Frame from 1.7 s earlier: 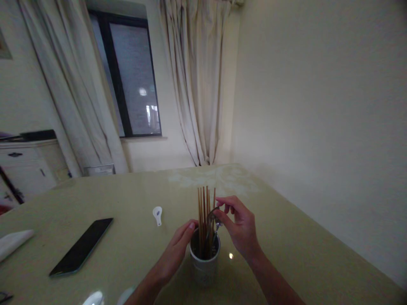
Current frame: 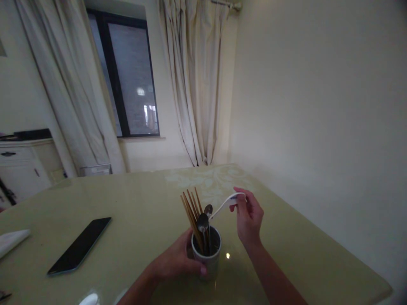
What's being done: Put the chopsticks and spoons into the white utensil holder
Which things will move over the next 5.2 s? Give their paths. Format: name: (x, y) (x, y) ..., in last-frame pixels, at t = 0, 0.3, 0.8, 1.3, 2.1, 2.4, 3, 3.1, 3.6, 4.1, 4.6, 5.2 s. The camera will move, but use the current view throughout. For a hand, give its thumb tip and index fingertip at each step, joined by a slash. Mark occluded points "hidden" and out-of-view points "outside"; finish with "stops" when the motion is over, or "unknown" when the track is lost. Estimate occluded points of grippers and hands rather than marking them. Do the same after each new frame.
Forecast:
white utensil holder: (207, 253) (207, 253) (195, 227) (211, 211) (245, 197) (244, 198) (244, 198) (244, 198) (244, 198) (244, 198) (235, 200) (184, 247)
white ceramic spoon: (228, 202) (200, 232) (172, 245) stops
bunch of wooden chopsticks: (193, 218) (193, 218) (193, 218) (193, 218) (193, 218) (193, 218) (193, 218) (193, 218) (193, 218) (193, 218) (193, 218) (176, 213)
left hand: (206, 277)/(211, 231) (207, 267)/(209, 225) (193, 232)/(196, 213) (191, 224)/(186, 210) (189, 222)/(189, 216) (192, 223)/(188, 230) (197, 256)/(206, 245) (198, 256)/(206, 245) (196, 257)/(207, 246) (201, 251)/(206, 237) (198, 233)/(201, 229) (174, 209)/(183, 210)
right hand: (240, 194)/(234, 190) (205, 224)/(198, 217) (199, 223)/(208, 196) (204, 213)/(210, 202) (236, 195)/(247, 191) (238, 191)/(258, 186) (176, 266)/(176, 233) (177, 266)/(176, 233) (176, 263)/(175, 233) (234, 191)/(245, 186) (227, 197)/(236, 193) (178, 279)/(180, 221)

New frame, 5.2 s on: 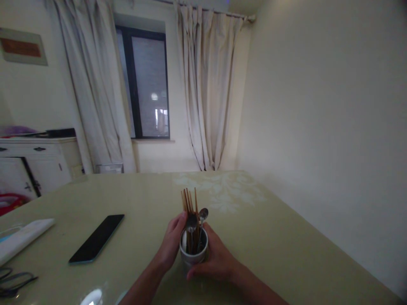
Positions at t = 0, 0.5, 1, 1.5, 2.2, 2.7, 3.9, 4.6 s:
white utensil holder: (194, 252) (195, 262) (193, 261) (195, 258) (194, 259) (194, 259) (210, 262) (210, 262)
long metal spoon: (202, 220) (202, 220) (202, 220) (202, 220) (202, 220) (202, 220) (218, 225) (231, 228)
bunch of wooden chopsticks: (189, 216) (195, 226) (183, 212) (167, 206) (186, 225) (187, 225) (183, 229) (183, 229)
left hand: (185, 212)/(192, 214) (193, 218)/(198, 219) (167, 200)/(172, 204) (176, 207)/(176, 206) (185, 231)/(181, 216) (184, 230)/(185, 218) (203, 228)/(206, 223) (204, 227)/(213, 231)
right hand: (187, 285)/(190, 225) (191, 301)/(187, 227) (191, 300)/(188, 242) (191, 289)/(190, 236) (190, 295)/(187, 236) (190, 292)/(186, 234) (211, 222)/(214, 229) (238, 206)/(236, 207)

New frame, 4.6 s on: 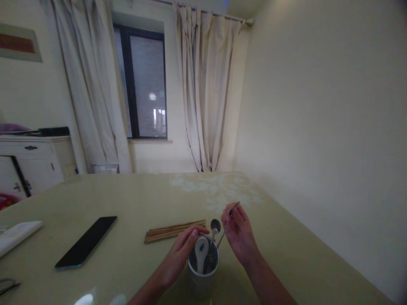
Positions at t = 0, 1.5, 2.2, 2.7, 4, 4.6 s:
long metal spoon: (225, 232) (169, 220) stops
long metal spoon: (213, 237) (210, 245) (208, 212) (202, 218) (196, 222) (188, 223)
left hand: (197, 230)/(207, 234) (159, 220)/(166, 220) (178, 230)/(180, 233) (171, 232)/(177, 228) (178, 228)/(179, 226) (179, 227)/(184, 225)
right hand: (232, 209)/(231, 210) (214, 221)/(214, 228) (226, 205)/(227, 209) (220, 209)/(224, 212) (214, 210)/(219, 215) (199, 218)/(203, 219)

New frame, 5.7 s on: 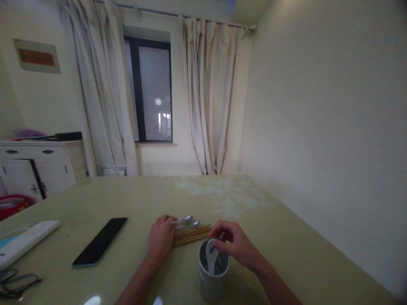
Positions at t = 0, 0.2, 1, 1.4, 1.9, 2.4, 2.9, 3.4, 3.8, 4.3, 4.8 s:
white ceramic spoon: (212, 254) (212, 254) (206, 224) (203, 225) (176, 216) (182, 219) (182, 221) (180, 221) (181, 221) (179, 220) (176, 219)
left hand: (174, 223)/(177, 222) (175, 225)/(177, 227) (196, 234)/(204, 224) (197, 237)/(204, 229) (170, 220)/(176, 219) (176, 221)/(182, 221) (175, 224)/(182, 224) (177, 225)/(179, 226) (178, 225)/(179, 227) (178, 215)/(181, 220) (210, 240)/(219, 245)
right hand: (211, 243)/(212, 238) (212, 242)/(212, 240) (212, 223)/(216, 224) (207, 224)/(211, 225) (209, 223)/(209, 221) (206, 225)/(206, 226) (208, 223)/(207, 228) (208, 223)/(208, 229) stops

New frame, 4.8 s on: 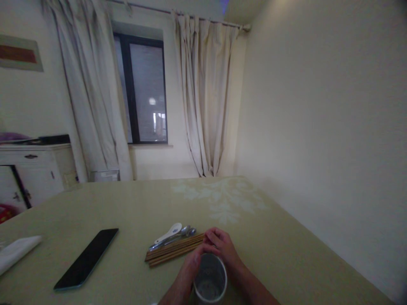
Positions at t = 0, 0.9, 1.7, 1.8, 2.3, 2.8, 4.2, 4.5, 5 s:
wooden chopstick: hidden hidden hidden hidden (191, 252) (194, 234) (200, 251) stops
wooden chopstick: hidden hidden hidden hidden hidden hidden (192, 246) (195, 244) (239, 214)
left hand: (207, 252)/(217, 255) (184, 227)/(195, 226) (164, 233)/(165, 231) (165, 231)/(166, 226) (176, 256)/(180, 255) (189, 240)/(188, 245) (188, 248)/(190, 253) (197, 244)/(198, 248) (181, 237)/(183, 241)
right hand: (206, 231)/(206, 240) (205, 232)/(205, 239) (205, 232)/(205, 239) (208, 229)/(207, 237) (222, 220)/(222, 228) (214, 226)/(210, 235) (211, 232)/(209, 237) (203, 240)/(200, 246) (250, 209)/(247, 205)

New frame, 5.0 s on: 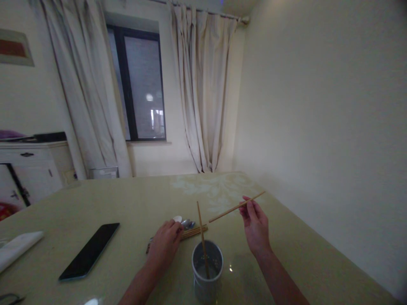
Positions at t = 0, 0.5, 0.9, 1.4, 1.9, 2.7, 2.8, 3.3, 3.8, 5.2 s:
wooden chopstick: (237, 207) (212, 236) (199, 240) stops
wooden chopstick: hidden (186, 238) (186, 238) (190, 234) (208, 225) (200, 239) stops
wooden chopstick: hidden hidden hidden hidden hidden (189, 239) (190, 240) (203, 231) (229, 224) (200, 236)
wooden chopstick: hidden hidden hidden hidden hidden hidden hidden hidden (187, 235) (209, 230)
left hand: (181, 230)/(183, 233) (182, 240)/(184, 243) (188, 235)/(190, 239) (189, 235)/(193, 233) (200, 235)/(203, 232) (185, 238)/(188, 238) (186, 240)/(191, 238) (197, 234)/(202, 231) (182, 238)/(187, 235) (197, 236)/(198, 230)
right hand: (248, 202)/(244, 198) (215, 223)/(209, 224) (213, 227)/(209, 229) (211, 225)/(206, 232) (211, 220)/(208, 226) (211, 226)/(205, 226) (208, 228)/(205, 235) (212, 219)/(210, 223) (243, 205)/(241, 205) (209, 232)/(205, 232)

